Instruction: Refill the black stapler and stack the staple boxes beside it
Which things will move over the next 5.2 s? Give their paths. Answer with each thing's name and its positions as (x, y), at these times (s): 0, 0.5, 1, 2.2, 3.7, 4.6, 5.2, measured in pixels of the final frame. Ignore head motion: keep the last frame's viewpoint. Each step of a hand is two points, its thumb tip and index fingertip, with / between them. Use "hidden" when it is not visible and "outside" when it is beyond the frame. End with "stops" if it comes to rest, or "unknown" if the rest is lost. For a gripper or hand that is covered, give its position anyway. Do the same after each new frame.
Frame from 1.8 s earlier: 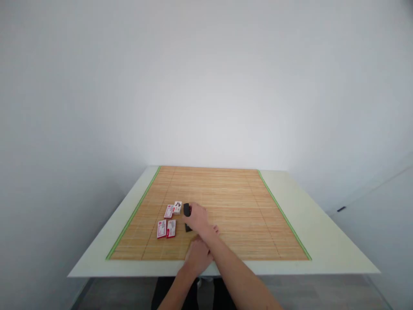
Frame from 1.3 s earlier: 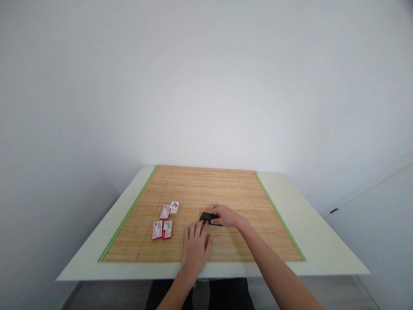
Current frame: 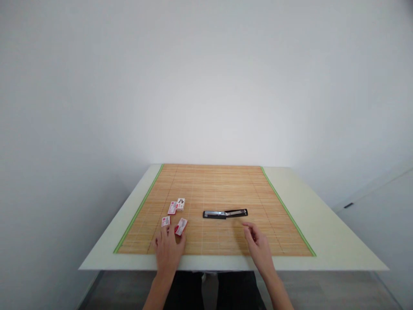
black stapler: (225, 214) (225, 214) (225, 214) (225, 214) (225, 218) (227, 225) (227, 225)
red and white staple box: (181, 226) (223, 239) (224, 239) (217, 238) (221, 239) stops
strip of silver staples: hidden hidden hidden (219, 234) (218, 232) (217, 226) (214, 226)
left hand: (180, 233)/(177, 227) (219, 245)/(224, 236) (214, 246)/(214, 235) (214, 244)/(214, 234) (212, 227)/(211, 220) (215, 233)/(216, 225) (215, 233)/(215, 224)
right hand: (246, 230)/(243, 226) (238, 236)/(230, 244) (230, 246)/(228, 231) (222, 236)/(222, 234) (221, 233)/(221, 233) (220, 227)/(218, 225) (221, 225)/(222, 227)

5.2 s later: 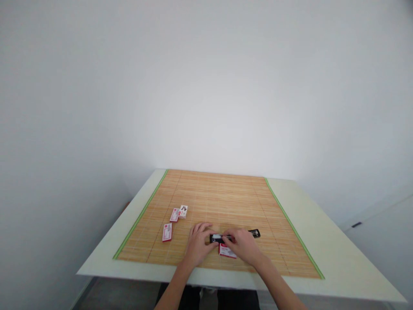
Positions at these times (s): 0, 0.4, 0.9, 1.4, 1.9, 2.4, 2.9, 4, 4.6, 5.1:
black stapler: (231, 237) (232, 237) (217, 236) (243, 234) (238, 239) (229, 240) stops
red and white staple box: (227, 251) (227, 251) (227, 251) (227, 253) (216, 246) (220, 247) (221, 247) (221, 247) (221, 247) hidden
red and white staple box: (175, 215) (175, 215) (175, 215) (175, 215) (175, 215) (175, 215) (175, 215) (174, 214) (214, 240) (221, 246)
left hand: (218, 244)/(218, 235) (218, 244)/(218, 235) (218, 245)/(218, 233) (226, 264)/(231, 242) (218, 261)/(217, 238) (220, 259)/(217, 229) (169, 242)/(170, 225) (173, 221)/(176, 207) (215, 251)/(218, 232) (227, 264)/(227, 240)
right hand: (225, 236)/(225, 238) (257, 230)/(252, 230) (217, 241)/(216, 233) (245, 242)/(244, 238) (240, 243)/(239, 245) (234, 244)/(230, 240) (239, 246)/(234, 242) (234, 247)/(231, 242) stops

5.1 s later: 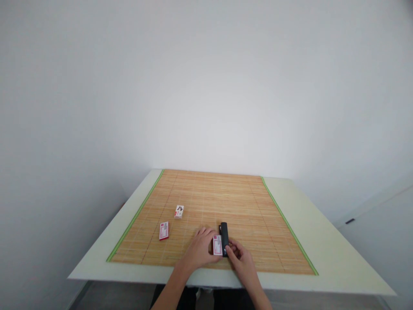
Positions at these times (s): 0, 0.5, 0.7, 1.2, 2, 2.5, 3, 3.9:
black stapler: (225, 239) (225, 239) (225, 239) (225, 239) (225, 239) (225, 239) (225, 240) (243, 236)
red and white staple box: (164, 230) (164, 230) (171, 230) (215, 244) (217, 244) (217, 244) (217, 244) (237, 240)
small white staple box with black picture: (179, 211) (179, 211) (179, 211) (179, 211) (182, 211) (214, 226) (217, 227) (234, 225)
left hand: (223, 263)/(223, 239) (163, 239)/(159, 218) (174, 237)/(173, 223) (219, 259)/(218, 238) (183, 207)/(182, 204) (215, 223)/(213, 220) (214, 226)/(216, 225) unknown
right hand: (228, 247)/(227, 241) (228, 248)/(228, 240) (226, 249)/(227, 240) (225, 249)/(227, 241) (228, 253)/(232, 237) (220, 262)/(229, 239) (220, 259)/(229, 239) (241, 255)/(244, 236)

